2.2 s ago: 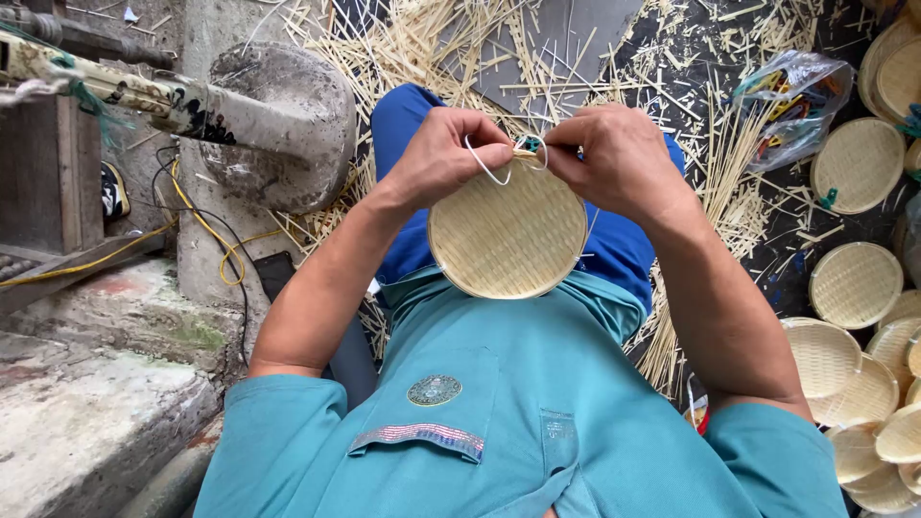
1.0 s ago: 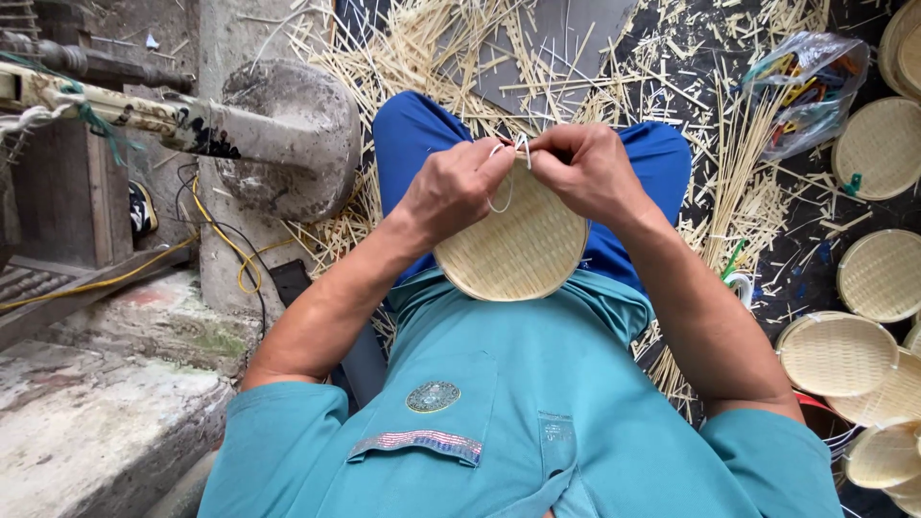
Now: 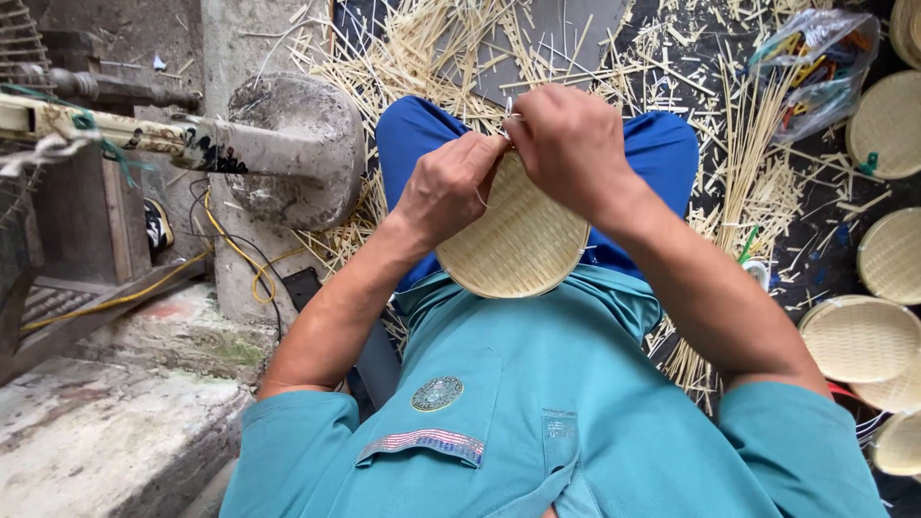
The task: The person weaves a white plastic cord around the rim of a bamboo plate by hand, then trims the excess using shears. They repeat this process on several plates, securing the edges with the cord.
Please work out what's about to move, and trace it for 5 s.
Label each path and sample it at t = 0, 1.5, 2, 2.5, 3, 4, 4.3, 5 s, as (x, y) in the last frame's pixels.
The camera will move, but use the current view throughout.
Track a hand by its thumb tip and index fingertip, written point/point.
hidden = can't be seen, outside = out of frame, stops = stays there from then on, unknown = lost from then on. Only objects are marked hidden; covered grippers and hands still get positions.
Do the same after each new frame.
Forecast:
round woven bamboo plate: (512, 224) (532, 234) (544, 236) (536, 233) (542, 204) (519, 226) (520, 227) (524, 234)
white plastic cord: (498, 150) (568, 140) (616, 214) (611, 202) (556, 112) (522, 167) (523, 164) (505, 157)
left hand: (495, 161)/(504, 141) (537, 189)/(498, 121) (551, 181)/(551, 163) (544, 179)/(548, 162) (492, 159)/(507, 131) (514, 147)/(512, 159) (513, 153)/(508, 163) (519, 175)/(509, 175)
right hand: (512, 128)/(521, 126) (545, 160)/(545, 159) (642, 136)/(642, 142) (573, 151)/(556, 127) (649, 87)/(612, 95) (548, 172)/(530, 161) (549, 167)/(535, 158) (550, 177)/(537, 170)

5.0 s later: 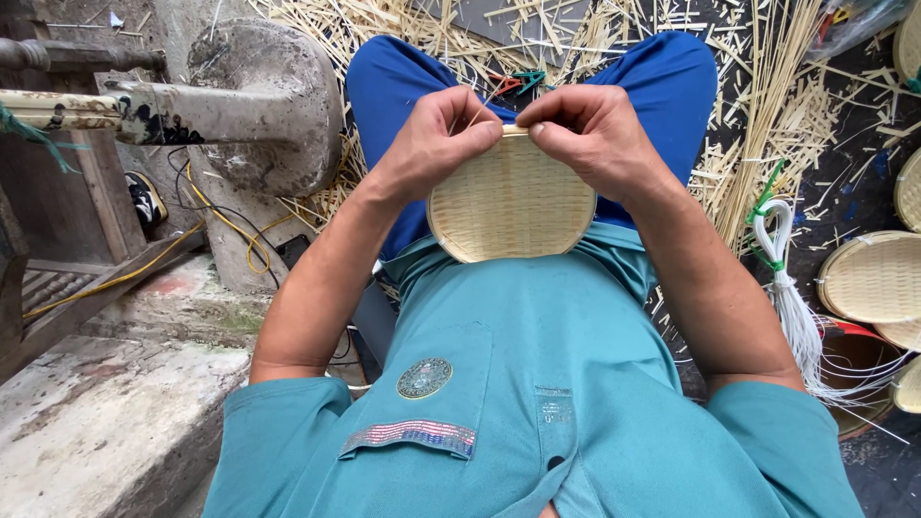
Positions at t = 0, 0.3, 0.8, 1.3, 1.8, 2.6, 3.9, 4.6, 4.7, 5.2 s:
round woven bamboo plate: (511, 194) (511, 196) (506, 167) (517, 168) (547, 166) (557, 166) (556, 155) stops
white plastic cord: (482, 111) (480, 114) (457, 87) (464, 100) (480, 108) (488, 110) (490, 117) (486, 101) (491, 111) (493, 108)
left hand: (499, 129)/(490, 131) (502, 133)/(484, 137) (477, 115)/(486, 98) (473, 132)/(501, 105) (496, 151)/(516, 117) (509, 137)/(527, 111) (511, 126)/(522, 104) (512, 126)/(517, 112) stops
right hand: (533, 128)/(519, 122) (533, 134)/(519, 130) (538, 128)/(526, 123) (530, 112)/(517, 114) (537, 114)/(529, 119) (559, 113)/(546, 118) (530, 115)/(530, 121) (520, 115)/(528, 114) stops

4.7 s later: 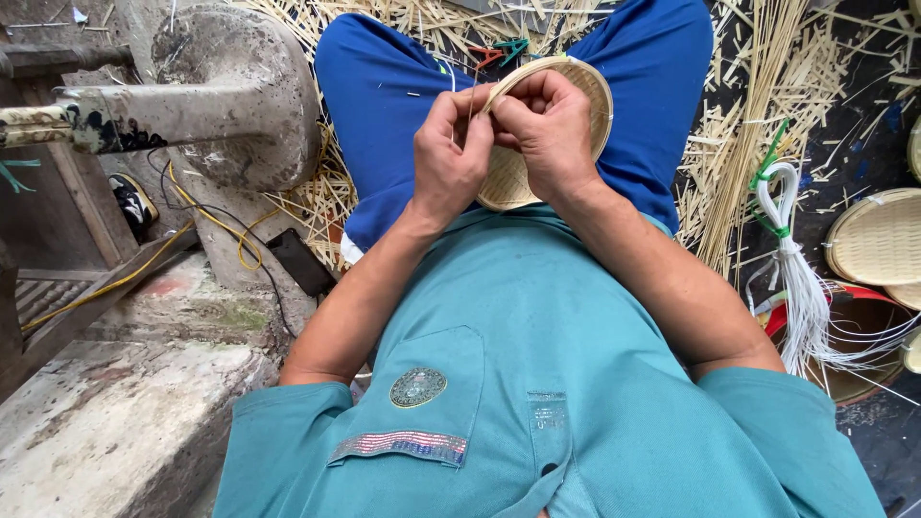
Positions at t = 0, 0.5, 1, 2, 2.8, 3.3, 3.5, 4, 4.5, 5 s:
round woven bamboo plate: (540, 134) (542, 128) (488, 154) (535, 172) (519, 171) (515, 172) (514, 172) (513, 168) (512, 176) (500, 172)
white plastic cord: (466, 91) (468, 88) (436, 65) (436, 82) (423, 80) (428, 81) (426, 78) (423, 63) (507, 81) (507, 51)
left hand: (486, 111)/(493, 92) (492, 106)/(497, 92) (453, 81)/(468, 69) (488, 96)/(511, 80) (473, 86)/(490, 80) (478, 84)/(494, 81) (481, 88)/(490, 84) (449, 31)/outside (497, 83)/(496, 86) (478, 79)/(476, 81)
right hand: (497, 92)/(507, 90) (497, 96)/(506, 92) (529, 78)/(531, 69) (583, 64)/(599, 53) (538, 65)/(553, 75) (534, 64)/(545, 71) (530, 78)/(533, 66) (527, 69)/(523, 67) (526, 72)/(523, 71) (536, 5)/outside

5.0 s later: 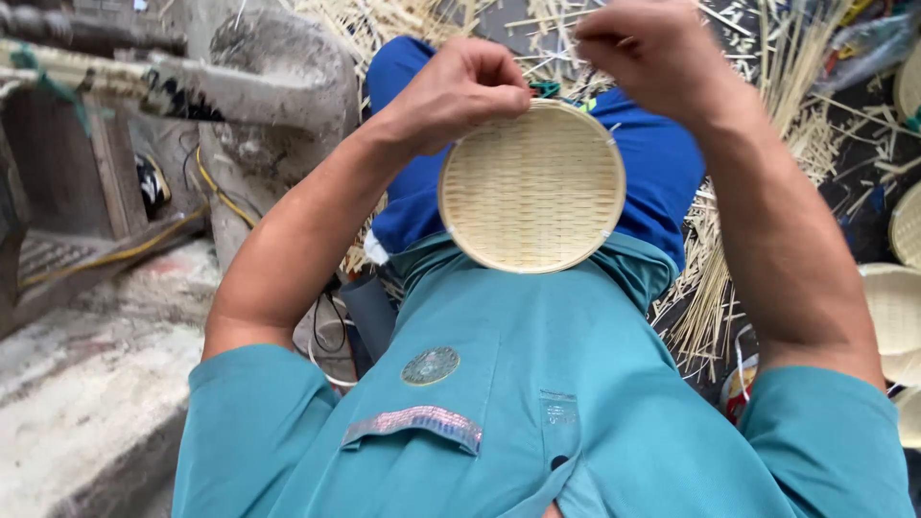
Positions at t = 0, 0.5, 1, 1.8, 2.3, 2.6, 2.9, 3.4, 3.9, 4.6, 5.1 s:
round woven bamboo plate: (531, 187) (526, 189) (538, 188) (534, 193) (531, 210) (518, 213) (516, 208) (530, 193) (532, 198) stops
white plastic cord: (554, 83) (647, 57) (505, 34) (502, 59) (527, 122) (491, 93) (519, 139) (507, 117) (561, 98) (543, 79) (551, 68)
left hand: (527, 101)/(523, 104) (516, 107)/(514, 107) (527, 103)/(530, 83) (523, 114)/(526, 115) (517, 131)/(515, 130) (513, 122)/(518, 119) (507, 120)/(513, 116) (519, 116)/(525, 105) (523, 122)/(526, 107) (520, 122)/(527, 111) (527, 116)/(537, 103)
right hand: (584, 50)/(584, 43) (798, 25)/(797, 29) outside/(566, 5) (549, 22)/(549, 43) (530, 88)/(537, 104) (512, 144)/(535, 141) (546, 190)/(547, 177) (579, 152)/(586, 141) (551, 51)/(560, 31) (549, 49)/(556, 38) (560, 46)/(562, 30)

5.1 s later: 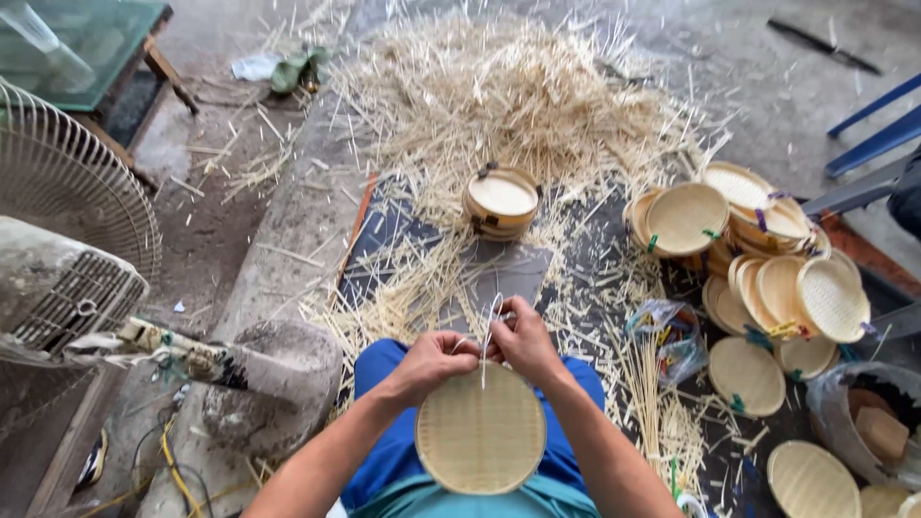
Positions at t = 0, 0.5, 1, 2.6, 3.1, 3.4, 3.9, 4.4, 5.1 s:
round woven bamboo plate: (481, 427) (480, 413) (476, 409) (452, 389) (470, 420) (466, 419) (464, 417) (457, 419) (456, 422)
white plastic cord: (488, 334) (479, 342) (478, 360) (446, 359) (459, 343) (464, 342) (463, 361) (450, 360) (460, 364)
left hand: (475, 362)/(481, 354) (476, 366)/(478, 360) (471, 366)/(471, 360) (436, 347)/(434, 342) (473, 367)/(474, 360) (476, 371)/(460, 354) (461, 374)/(462, 334) (454, 368)/(460, 346) (457, 370)/(455, 368)
right hand: (492, 322)/(493, 314) (488, 327)/(488, 321) (475, 348)/(480, 357) (474, 404)/(469, 391) (476, 315)/(473, 307) (466, 328)/(467, 326) (509, 341)/(504, 332) (463, 375)/(470, 366) (474, 368)/(475, 372)

